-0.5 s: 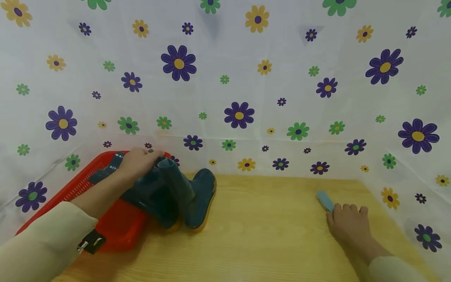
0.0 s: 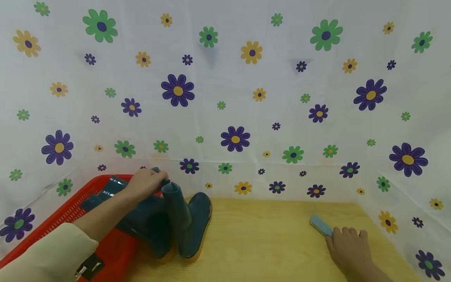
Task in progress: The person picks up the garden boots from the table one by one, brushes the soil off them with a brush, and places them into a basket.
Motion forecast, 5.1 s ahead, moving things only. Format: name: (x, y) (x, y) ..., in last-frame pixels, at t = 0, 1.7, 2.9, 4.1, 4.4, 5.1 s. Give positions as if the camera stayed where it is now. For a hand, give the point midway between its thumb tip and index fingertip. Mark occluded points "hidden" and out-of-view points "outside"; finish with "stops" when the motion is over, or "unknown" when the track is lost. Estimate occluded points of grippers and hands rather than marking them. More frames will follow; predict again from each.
dark teal rubber boot with yellow sole: (185, 221) (235, 244) (224, 228) (220, 226) stops
light blue brush: (325, 229) (325, 229) (325, 229) (300, 223) (291, 223) (289, 221)
small brown soil clump: hidden (287, 273) hidden (269, 225) stops
larger brown soil patch: hidden (229, 210) hidden (209, 202) stops
left hand: (164, 181) (227, 191) (219, 183) (230, 237) stops
right hand: (318, 234) (318, 233) (317, 233) (296, 225) (288, 226) (284, 222)

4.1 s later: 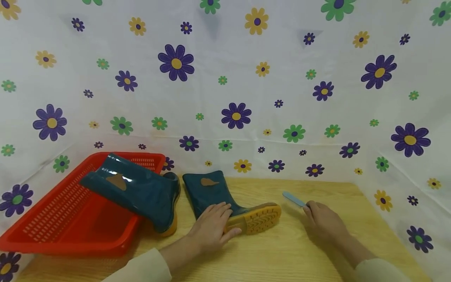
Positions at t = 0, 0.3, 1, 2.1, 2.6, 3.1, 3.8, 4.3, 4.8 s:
light blue brush: (299, 202) (290, 203) (289, 200) (287, 200) (285, 204) (285, 203) (286, 198) (279, 202) (277, 200)
right hand: (294, 205) (286, 205) (283, 201) (279, 201) (279, 201) (280, 202) (279, 199) (274, 201) (273, 199)

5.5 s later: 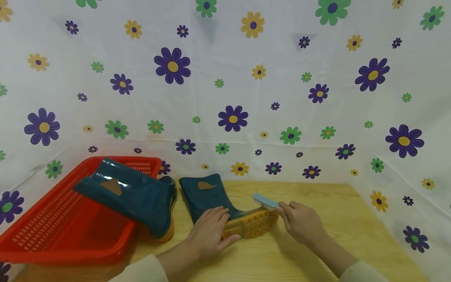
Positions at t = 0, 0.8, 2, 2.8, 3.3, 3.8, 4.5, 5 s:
dark teal rubber boot with yellow sole: (216, 207) (216, 207) (216, 207) (216, 208) (216, 207) (216, 207) (216, 207) (219, 215)
light blue brush: (272, 204) (270, 197) (264, 204) (256, 203) (246, 211) (277, 184) (282, 189) (274, 193)
small brown soil clump: (264, 207) (261, 205) (254, 208) (245, 210) (253, 205) (261, 200) (269, 191) (269, 191)
left hand: (228, 219) (228, 220) (227, 220) (227, 220) (227, 219) (226, 220) (228, 220) (232, 230)
right hand: (269, 202) (265, 199) (259, 202) (253, 203) (244, 209) (268, 187) (276, 190) (268, 195)

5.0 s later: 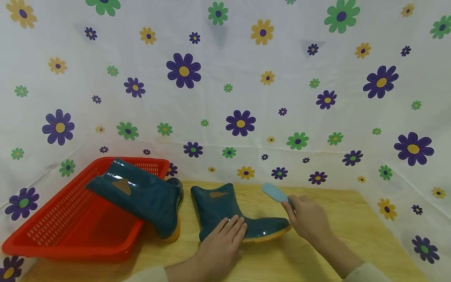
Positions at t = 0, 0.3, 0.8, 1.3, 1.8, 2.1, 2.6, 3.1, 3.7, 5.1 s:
dark teal rubber boot with yellow sole: (225, 218) (232, 234) (233, 236) (232, 239) (232, 237) (232, 237) (232, 234) (230, 229) (235, 227) (236, 228)
light blue brush: (280, 197) (267, 203) (262, 213) (261, 214) (258, 207) (266, 200) (260, 203) (262, 204) (262, 197) (263, 194)
larger brown soil patch: (217, 194) (223, 208) (224, 209) (225, 209) (224, 209) (223, 209) (220, 203) (225, 194) (230, 185) (234, 186)
left hand: (238, 232) (246, 258) (236, 222) (211, 186) (202, 198) (201, 198) (204, 188) (212, 174) (218, 169) (221, 170)
right hand: (274, 198) (263, 209) (258, 217) (258, 218) (255, 210) (261, 204) (257, 205) (256, 203) (259, 197) (258, 192)

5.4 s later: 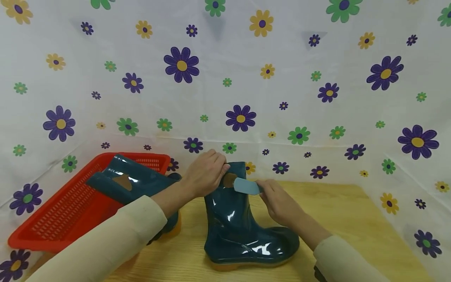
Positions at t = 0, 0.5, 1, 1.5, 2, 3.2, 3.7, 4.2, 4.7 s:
light blue brush: (252, 188) (250, 186) (250, 189) (256, 187) (260, 184) (244, 190) (247, 180) (262, 178) (242, 187)
right hand: (249, 186) (248, 184) (247, 187) (251, 184) (254, 182) (239, 185) (244, 175) (256, 175) (240, 182)

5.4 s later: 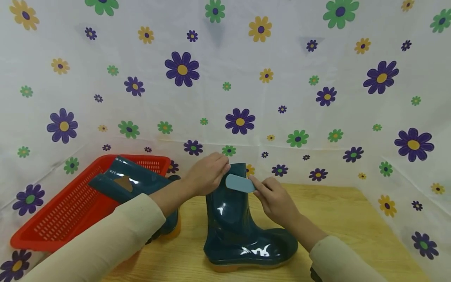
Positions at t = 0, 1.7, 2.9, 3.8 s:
dark teal rubber boot with yellow sole: (234, 224) (233, 223) (233, 223) (233, 194)
light blue brush: (246, 185) (251, 180) (287, 189) (306, 193)
larger brown soil patch: hidden hidden (280, 208) (305, 217)
left hand: (223, 167) (221, 167) (221, 167) (220, 154)
right hand: (243, 183) (246, 182) (283, 189) (300, 195)

